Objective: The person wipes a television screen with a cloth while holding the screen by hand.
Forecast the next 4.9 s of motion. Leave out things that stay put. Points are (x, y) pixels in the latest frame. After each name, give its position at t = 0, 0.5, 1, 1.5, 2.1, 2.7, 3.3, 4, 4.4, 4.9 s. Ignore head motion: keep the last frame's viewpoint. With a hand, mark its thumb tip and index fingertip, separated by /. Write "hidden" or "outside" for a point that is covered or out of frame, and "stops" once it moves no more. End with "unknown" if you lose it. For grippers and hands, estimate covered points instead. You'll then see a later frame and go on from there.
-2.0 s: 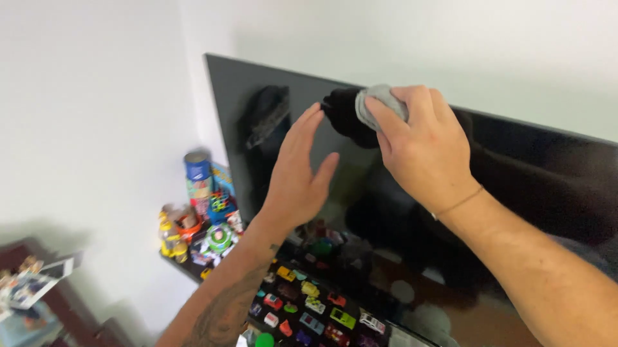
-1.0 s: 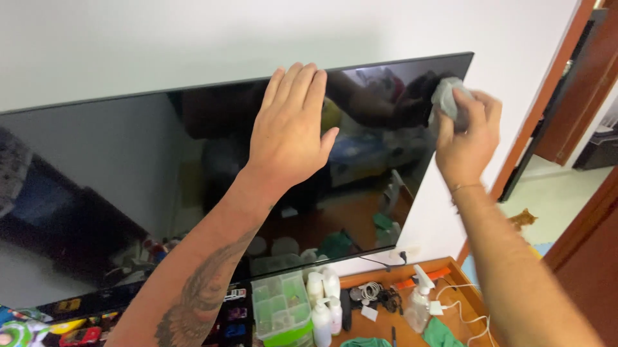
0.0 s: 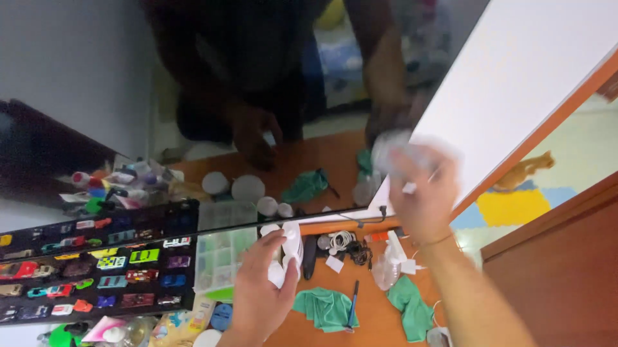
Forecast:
gray cloth: (398, 154) (377, 194) (325, 198) (302, 192) (259, 195) (246, 222) (222, 234) (211, 230) (90, 225) (263, 225)
left hand: (293, 262)/(283, 240) (301, 278)/(296, 264) (281, 290)/(272, 275) (305, 293)/(298, 281) (290, 297)/(281, 287) (266, 317)/(258, 309) (235, 324)/(226, 316) (189, 336)/(183, 332) (214, 339)/(207, 331) (245, 341)/(239, 333)
right hand: (398, 167)/(394, 153) (372, 199)/(381, 190) (339, 206)/(330, 197) (317, 203)/(307, 190) (279, 201)/(253, 195) (268, 227)/(242, 221) (232, 239)/(210, 232) (221, 239)/(198, 234) (112, 240)/(85, 226) (278, 241)/(257, 228)

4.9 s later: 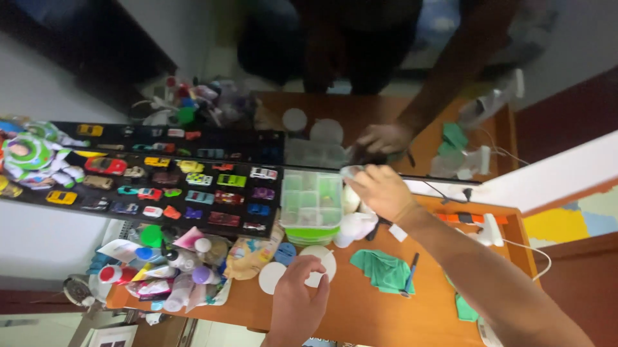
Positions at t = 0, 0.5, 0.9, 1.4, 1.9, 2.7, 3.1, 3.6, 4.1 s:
gray cloth: (351, 173) (465, 176) (387, 166) (211, 115) (182, 147) (122, 100) (111, 145) (59, 122) (24, 130)
left hand: (325, 279)/(320, 270) (380, 281)/(376, 273) (372, 275)/(367, 268) (282, 275)/(275, 270) (233, 262)/(226, 256) (161, 254)/(158, 251) (154, 260)/(149, 258) (166, 271)/(160, 269) (105, 216)/(66, 193)
right hand: (363, 193)/(345, 176) (471, 191)/(457, 176) (399, 181)/(382, 168) (240, 134)/(213, 121) (203, 157)/(173, 140) (143, 124)/(128, 114) (130, 161)/(112, 148) (87, 140)/(70, 131) (48, 141)/(38, 134)

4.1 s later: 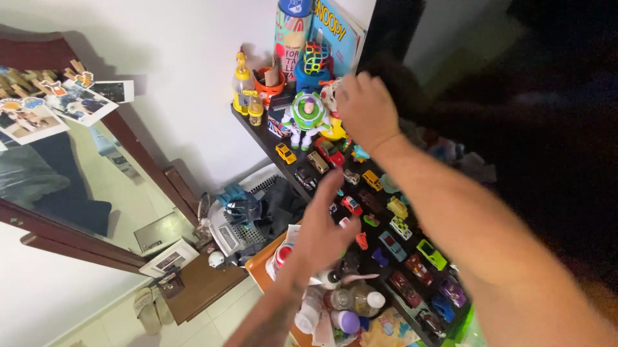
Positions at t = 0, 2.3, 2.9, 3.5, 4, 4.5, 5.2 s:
gray cloth: (342, 89) (346, 111) outside (561, 112) hidden hidden hidden
left hand: (356, 222)/(339, 172) (350, 114)/(339, 111) outside (537, 120)/(537, 110) (612, 162)/(587, 129) outside unknown
right hand: (348, 110)/(345, 99) outside unknown

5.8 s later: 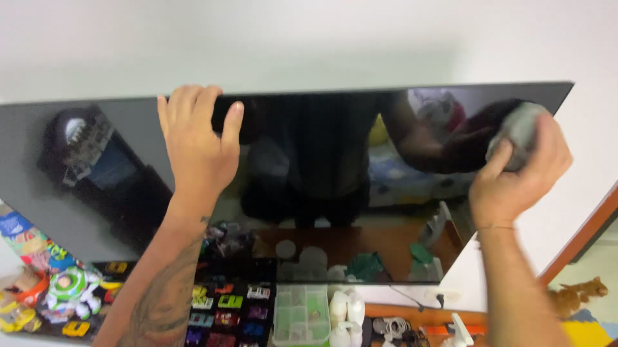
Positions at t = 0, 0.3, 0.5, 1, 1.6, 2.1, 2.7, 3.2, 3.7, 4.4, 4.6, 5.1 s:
gray cloth: (518, 133) (294, 181) (345, 202) (311, 212) (392, 256) (269, 258) (145, 261) (222, 260) (105, 138) (5, 124) (40, 125) (129, 126)
left hand: (239, 107)/(222, 91) (270, 111)/(250, 84) (268, 123)/(241, 85) (320, 144)/(294, 117) (314, 300)/(299, 282) (269, 306)/(250, 285) (208, 336)/(186, 319) (220, 335)/(199, 316) (201, 305)/(181, 289) (162, 317)/(136, 302) (160, 312)/(134, 299) (193, 262)/(159, 238)
right hand: (496, 147)/(524, 122) (307, 197)/(298, 178) (357, 220)/(348, 208) (324, 225)/(316, 212) (404, 266)/(387, 257) (278, 267)/(264, 259) (150, 267)/(146, 262) (233, 271)/(217, 261) (123, 161)/(100, 143) (36, 149)/(18, 140) (81, 194)/(62, 181) (158, 149)/(130, 136)

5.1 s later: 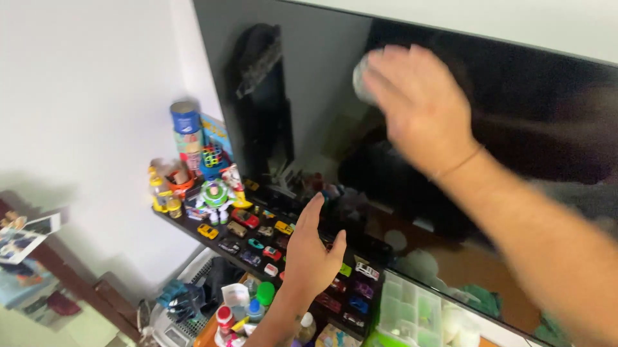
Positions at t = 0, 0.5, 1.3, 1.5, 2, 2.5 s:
gray cloth: (366, 79) (453, 153) (570, 289) (504, 291) (566, 346) (545, 344)
left hand: (341, 233)/(318, 196) (395, 243)/(379, 202) outside/(467, 314) outside/(461, 330) outside outside
right hand: (379, 113)/(364, 91) (467, 187)/(452, 166) (558, 299)/(586, 296) (511, 311)/(508, 294) outside (533, 346)/(546, 339)

